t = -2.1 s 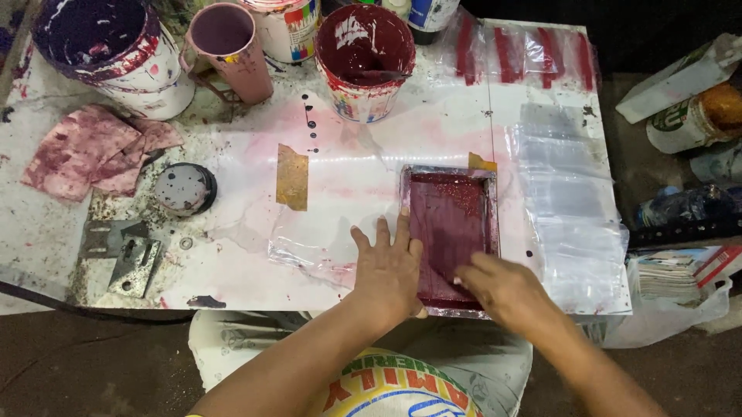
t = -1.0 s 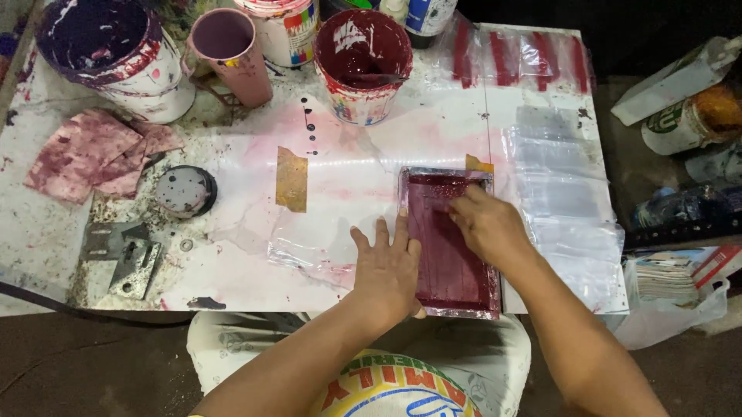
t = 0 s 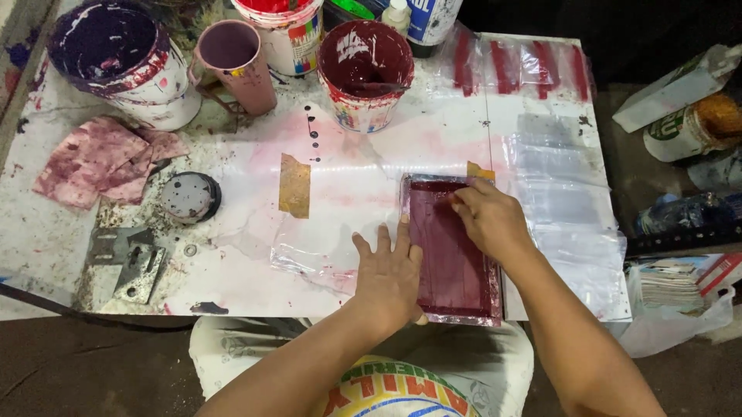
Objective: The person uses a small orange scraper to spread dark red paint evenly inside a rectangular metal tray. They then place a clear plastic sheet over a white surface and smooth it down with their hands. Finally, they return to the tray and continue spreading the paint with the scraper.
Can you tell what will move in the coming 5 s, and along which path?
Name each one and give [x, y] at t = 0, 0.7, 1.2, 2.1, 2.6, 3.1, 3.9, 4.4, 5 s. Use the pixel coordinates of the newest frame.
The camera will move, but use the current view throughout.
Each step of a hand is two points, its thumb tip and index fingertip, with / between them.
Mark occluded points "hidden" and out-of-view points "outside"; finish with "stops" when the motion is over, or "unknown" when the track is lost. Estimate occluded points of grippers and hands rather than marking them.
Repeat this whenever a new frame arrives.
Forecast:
small orange scraper: [454, 199] [454, 311] [453, 195] [457, 229] [448, 259] [464, 270] [453, 291] [466, 251] [450, 247]
right hand: [454, 203]/[454, 197] [458, 310]/[451, 304] [454, 200]/[453, 194] [460, 234]/[456, 227] [453, 263]/[452, 266] [467, 270]/[459, 264] [460, 295]/[454, 295] [472, 251]/[469, 243] [456, 254]/[457, 251]

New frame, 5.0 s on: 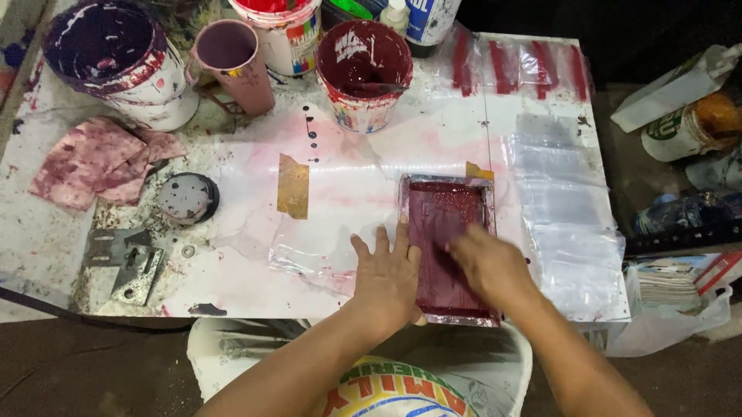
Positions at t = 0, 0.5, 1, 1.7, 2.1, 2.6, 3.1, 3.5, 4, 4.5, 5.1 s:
small orange scraper: [449, 247] [463, 279] [449, 205] [463, 250] [449, 205] [452, 313] [451, 197] [448, 250] [463, 261] [448, 211] [462, 286]
right hand: [454, 254]/[455, 250] [468, 282]/[463, 273] [455, 215]/[455, 210] [466, 251]/[463, 243] [453, 210]/[453, 209] [452, 313]/[450, 316] [452, 200]/[450, 195] [455, 253]/[457, 254] [469, 266]/[465, 257] [454, 217]/[452, 212] [467, 288]/[461, 280]

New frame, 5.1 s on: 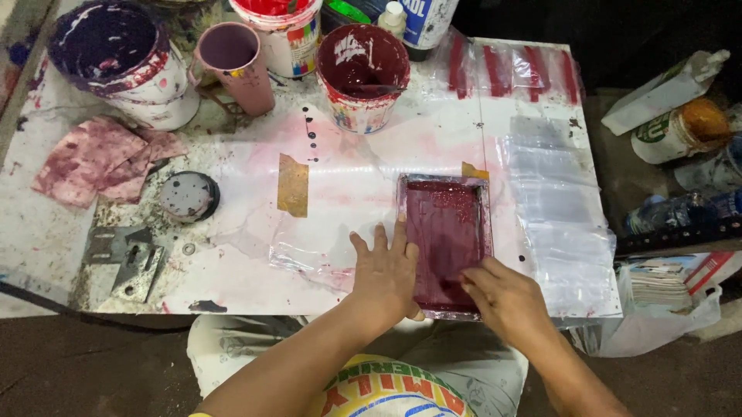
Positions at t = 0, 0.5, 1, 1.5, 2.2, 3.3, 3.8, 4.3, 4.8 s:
small orange scraper: [461, 280] [435, 187] [459, 190] [465, 199] [451, 199] [473, 256] [470, 207] [464, 207] [445, 199]
right hand: [466, 282]/[461, 274] [438, 191]/[437, 186] [464, 192]/[464, 186] [472, 204]/[472, 201] [453, 204]/[451, 200] [476, 260]/[468, 253] [473, 213]/[474, 208] [471, 214]/[472, 209] [451, 203]/[452, 205]

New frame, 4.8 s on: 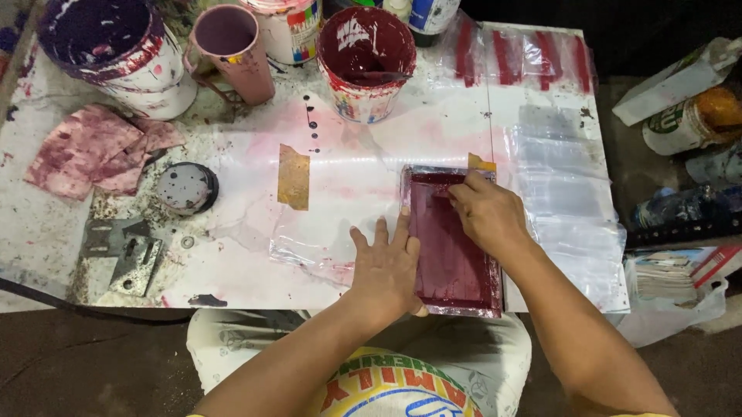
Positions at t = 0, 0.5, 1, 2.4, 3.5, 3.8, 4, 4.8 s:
small orange scraper: [449, 192] [454, 299] [467, 223] [448, 308] [458, 308] stops
left hand: [419, 312]/[411, 248] [427, 313]/[409, 248] [417, 312]/[410, 249] [426, 319]/[409, 245] [371, 255]/[360, 222] [342, 257]/[341, 236] [343, 253]/[340, 232] [346, 259]/[343, 234]
right hand: [455, 197]/[456, 198] [460, 301]/[458, 304] [473, 231]/[475, 221] [454, 324]/[453, 302] [503, 287]/[505, 284] [501, 287]/[504, 283] stops

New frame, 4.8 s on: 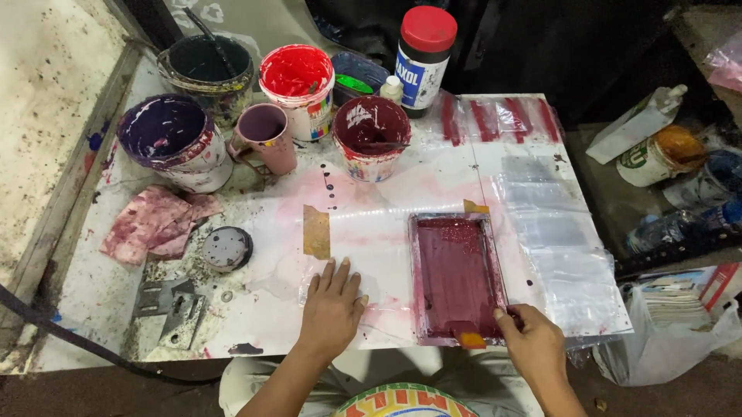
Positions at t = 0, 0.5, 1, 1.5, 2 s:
small orange scraper: [468, 335] [468, 335] [483, 337] [468, 341] [408, 343]
rectangular metal tray (printing screen) with dark red paint: [457, 278] [456, 278] [465, 274] [452, 277] [394, 279]
left hand: [362, 297]/[357, 275] [362, 298]/[357, 276] [362, 300]/[357, 277] [366, 299]/[355, 271] [361, 303]/[350, 302]
right hand: [500, 313]/[507, 312] [502, 315]/[511, 327] [511, 316]/[517, 326] [502, 316]/[507, 330] [442, 311]/[450, 316]

